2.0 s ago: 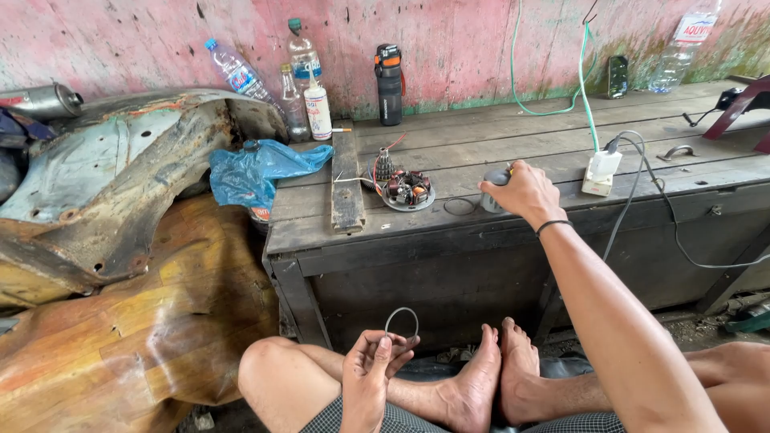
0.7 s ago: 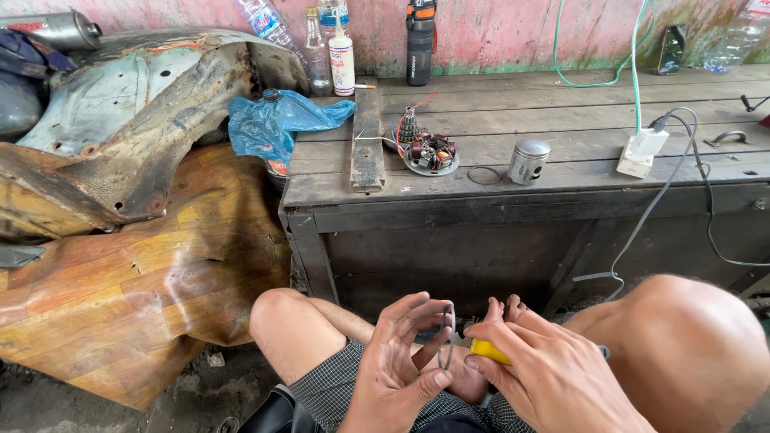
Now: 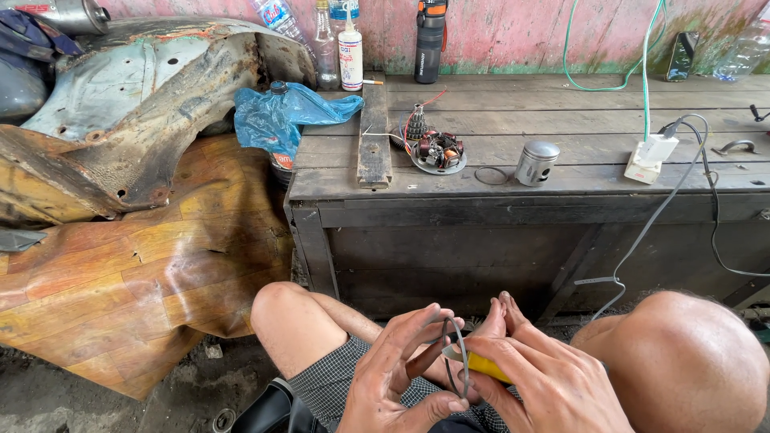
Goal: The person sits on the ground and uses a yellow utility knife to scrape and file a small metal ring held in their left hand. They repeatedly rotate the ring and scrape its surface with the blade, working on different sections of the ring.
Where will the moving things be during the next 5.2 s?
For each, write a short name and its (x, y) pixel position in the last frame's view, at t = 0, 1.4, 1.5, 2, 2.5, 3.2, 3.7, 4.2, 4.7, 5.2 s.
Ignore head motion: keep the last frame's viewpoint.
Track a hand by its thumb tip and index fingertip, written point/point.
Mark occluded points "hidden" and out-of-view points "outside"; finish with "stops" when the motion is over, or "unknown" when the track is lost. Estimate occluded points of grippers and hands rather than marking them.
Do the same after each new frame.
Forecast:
thin metal piston ring: (456, 358) (454, 348) (452, 348) (451, 345) (452, 345) (449, 342) (444, 343) (442, 350) stops
yellow utility knife: (491, 367) (487, 348) (487, 352) (487, 350) (488, 346) (486, 343) (485, 347) (479, 348) (482, 353) (476, 344)
left hand: (463, 397)/(437, 310) (459, 389)/(424, 299) (455, 385)/(421, 296) (457, 381)/(420, 294) (458, 377)/(420, 294) (457, 372)/(421, 293) (459, 366)/(443, 304) (458, 375)/(441, 315) (458, 376)/(442, 315) (453, 373)/(437, 309)
right hand: (471, 376)/(463, 351) (471, 355)/(487, 313) (470, 360)/(497, 301) (468, 355)/(492, 305) (466, 354)/(489, 310) (462, 350)/(482, 315) (465, 355)/(476, 332) (462, 351)/(471, 332) (467, 359)/(473, 346) (449, 343)/(466, 329)

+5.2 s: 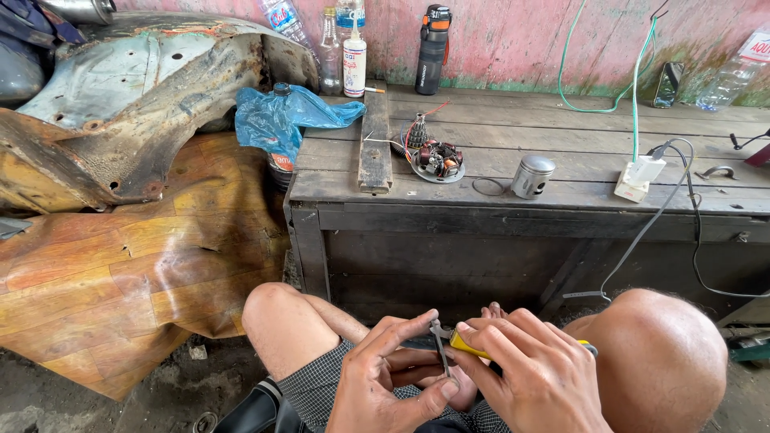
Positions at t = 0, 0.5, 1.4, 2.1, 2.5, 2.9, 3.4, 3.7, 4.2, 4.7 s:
thin metal piston ring: (440, 350) (447, 348) (440, 349) (439, 358) (438, 359) (440, 360) (425, 343) (432, 353) (424, 354) (411, 346)
yellow utility knife: (478, 346) (483, 349) (476, 343) (473, 340) (473, 340) (470, 342) (501, 330) (503, 339) (464, 321) (450, 317)
left hand: (456, 374)/(438, 312) (463, 376)/(441, 314) (449, 368)/(438, 321) (438, 356)/(440, 340) (432, 347)/(439, 344) (433, 340)/(441, 350) (406, 310)/(436, 322) (417, 323)/(431, 325) (385, 326)/(405, 309) (424, 405)/(381, 287)
right hand: (451, 345)/(468, 332) (459, 346)/(470, 339) (453, 336)/(464, 335) (457, 336)/(466, 336) (457, 339)/(464, 339) (456, 339)/(463, 340) (477, 336)/(491, 316) (465, 348)/(462, 315) (420, 330)/(435, 333) (401, 333)/(452, 350)

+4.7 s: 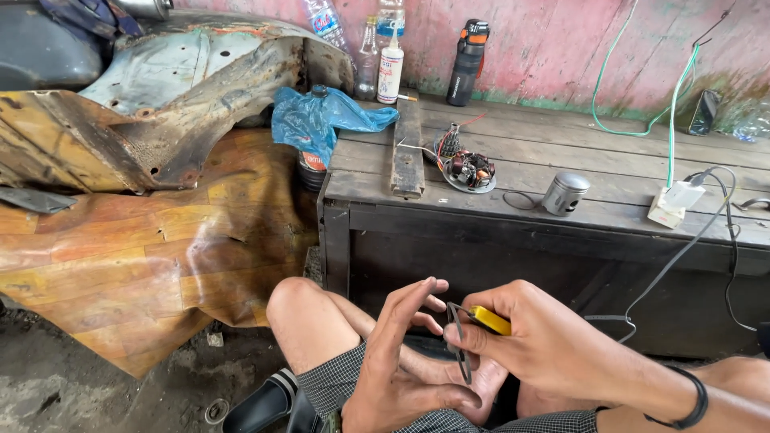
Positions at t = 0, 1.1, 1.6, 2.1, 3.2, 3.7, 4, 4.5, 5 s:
thin metal piston ring: (458, 343) (451, 367) (457, 367) (442, 371) (456, 377) (460, 389) stops
yellow utility knife: (492, 320) (485, 358) (484, 358) (470, 350) (491, 336) (475, 345) (473, 355) (472, 345) (471, 355)
left hand: (470, 402)/(430, 283) (469, 402)/(442, 321) (475, 401)/(444, 317) (469, 421)/(434, 320) (474, 428)/(450, 321) outside/(449, 334) (467, 429)/(449, 335) (466, 425)/(451, 333) (468, 417)/(455, 336)
right hand: (441, 332)/(493, 353) (477, 374)/(479, 353) (472, 371)/(480, 347) (482, 362)/(467, 333) (479, 356)/(483, 329) (475, 364)/(485, 342) (479, 371)/(494, 363) (476, 360)/(500, 354) (474, 374)/(500, 368)

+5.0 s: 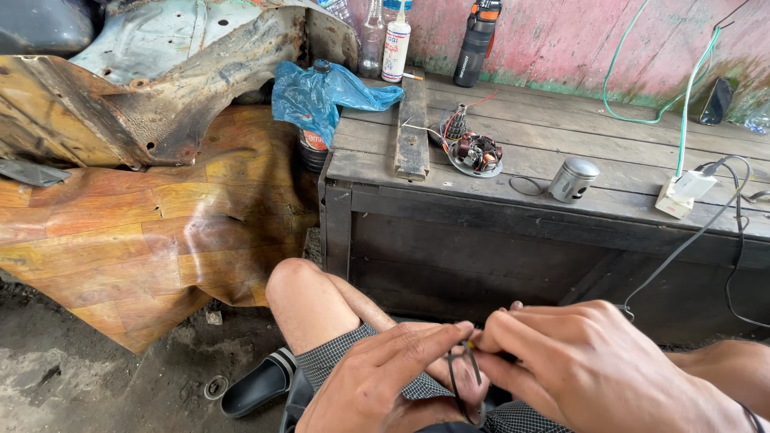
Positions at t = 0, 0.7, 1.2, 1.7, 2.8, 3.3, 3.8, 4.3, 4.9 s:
thin metal piston ring: (464, 380) (466, 383) (468, 385) (469, 379) (450, 362) (457, 372) (465, 374) (469, 378) (464, 368)
yellow utility knife: (476, 344) (483, 345) (511, 337) (523, 340) (497, 324) (498, 330) (500, 345) (500, 345) (505, 341)
left hand: (472, 407)/(463, 325) (463, 392)/(464, 331) (463, 384)/(472, 338) (461, 380)/(474, 338) (455, 383)/(446, 312) (454, 386)/(464, 336) (456, 374)/(473, 341) (457, 379)/(477, 353) (446, 367)/(476, 344)
right hand: (479, 363)/(507, 358) (484, 363)/(519, 357) (488, 353)/(513, 350) (484, 368)/(487, 335) (481, 347)/(484, 330) (479, 352)/(491, 335) (478, 366)/(505, 349) (480, 369)/(510, 354) (487, 367)/(503, 354)

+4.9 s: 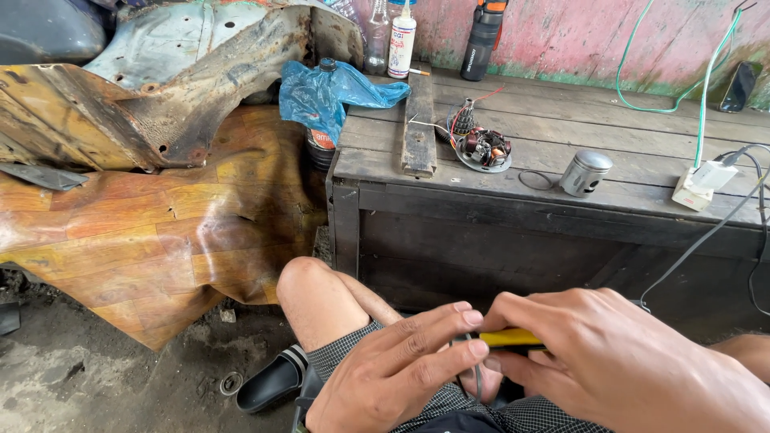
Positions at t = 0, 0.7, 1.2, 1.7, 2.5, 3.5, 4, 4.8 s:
thin metal piston ring: (468, 367) (458, 359) (452, 353) (450, 352) (449, 349) (452, 352) (440, 348) (421, 343)
yellow utility knife: (511, 338) (494, 356) (507, 328) (498, 353) (478, 338) (487, 349) (478, 334) (491, 344)
left hand: (451, 366)/(480, 343) (438, 359)/(464, 331) (450, 360)/(448, 314) (451, 361)/(448, 317) (448, 349)/(452, 319) (450, 350)/(454, 321) (458, 360)/(428, 301) (432, 360)/(411, 306)
right hand: (493, 365)/(510, 351) (477, 368)/(500, 364) (479, 335)/(488, 329) (479, 365)/(494, 353) (471, 347)/(488, 340) (471, 354)/(501, 356) (469, 340)/(476, 325) (470, 355)/(486, 339)

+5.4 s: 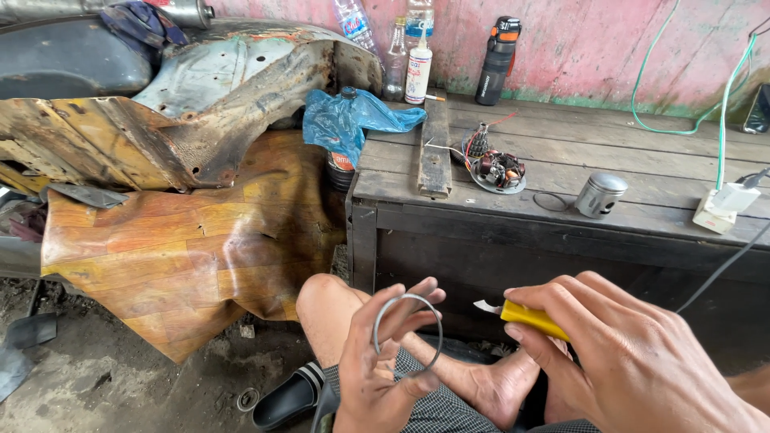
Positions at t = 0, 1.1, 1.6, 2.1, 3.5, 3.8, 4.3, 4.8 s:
thin metal piston ring: (407, 334) (389, 314) (421, 305) (449, 304) (488, 336) (483, 334) (487, 343) (484, 341)
yellow utility knife: (533, 320) (618, 335) (613, 364) (611, 380) (521, 376) (518, 381) (526, 387) (522, 390)
left hand: (433, 380)/(399, 290) (399, 298)/(398, 289) (425, 297)/(423, 285) (442, 314)/(457, 277) (487, 318)/(493, 316) (484, 318)/(490, 316) (491, 325)/(498, 333) (487, 323)/(492, 335)
right hand: (515, 335)/(516, 304) (553, 325)/(600, 317) unknown

